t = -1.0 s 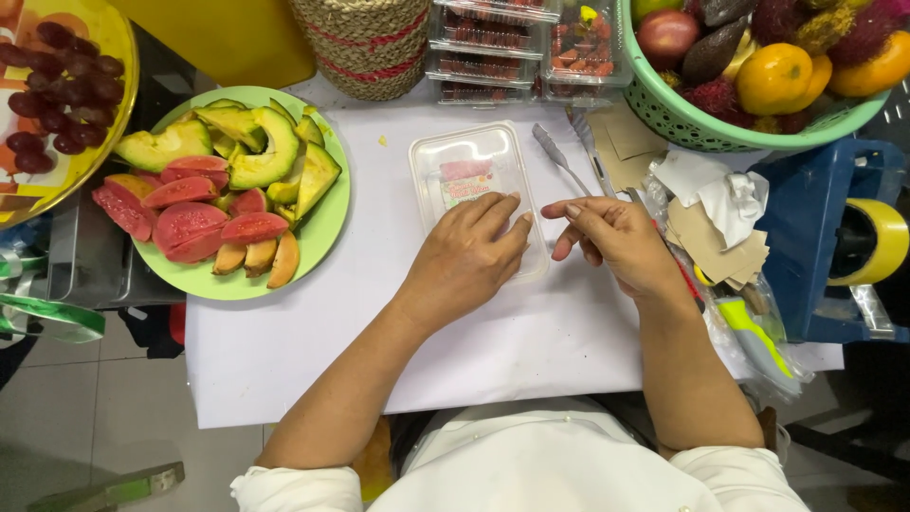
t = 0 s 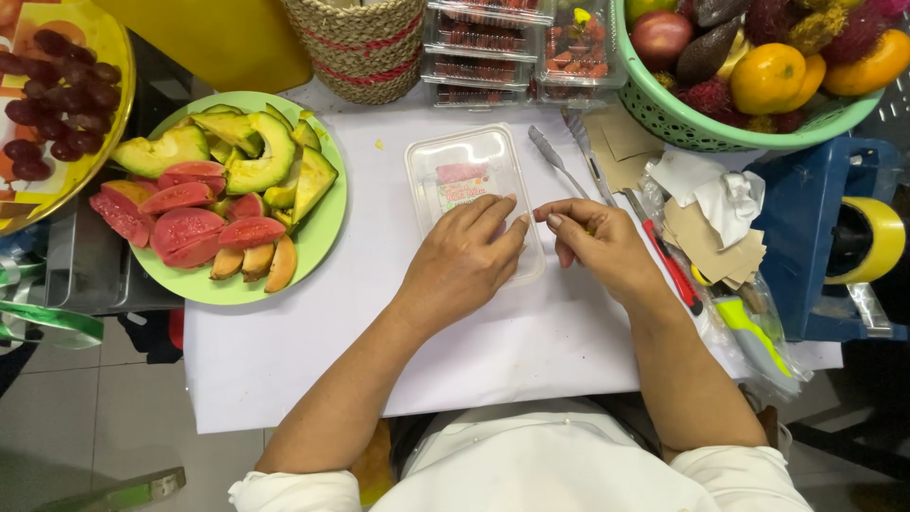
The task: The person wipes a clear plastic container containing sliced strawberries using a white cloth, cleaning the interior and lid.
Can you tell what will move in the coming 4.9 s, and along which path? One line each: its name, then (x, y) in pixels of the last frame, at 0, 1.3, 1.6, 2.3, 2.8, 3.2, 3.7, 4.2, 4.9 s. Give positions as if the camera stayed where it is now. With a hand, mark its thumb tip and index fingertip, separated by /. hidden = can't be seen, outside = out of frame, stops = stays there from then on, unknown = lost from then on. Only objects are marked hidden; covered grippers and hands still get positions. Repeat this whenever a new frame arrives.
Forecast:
clear plastic lidded container with fruit slices: (473, 208) (473, 208) (473, 208) (473, 208) (479, 214) (484, 215) (485, 219) (484, 218) (491, 200)
left hand: (515, 244)/(524, 224) (525, 250)/(523, 218) (523, 248)/(524, 209) (517, 250)/(525, 228) (459, 195)/(462, 165) (457, 192)/(440, 147) (478, 194)/(468, 135) (512, 233)/(505, 202) (496, 273)/(508, 256)
right hand: (551, 220)/(536, 217) (538, 214)/(530, 228) (543, 209)/(534, 217) (533, 215)/(532, 227) (529, 219)/(531, 229) (533, 217)/(533, 229) (525, 242)/(530, 263) (582, 179)/(568, 230) (573, 197)/(577, 194)

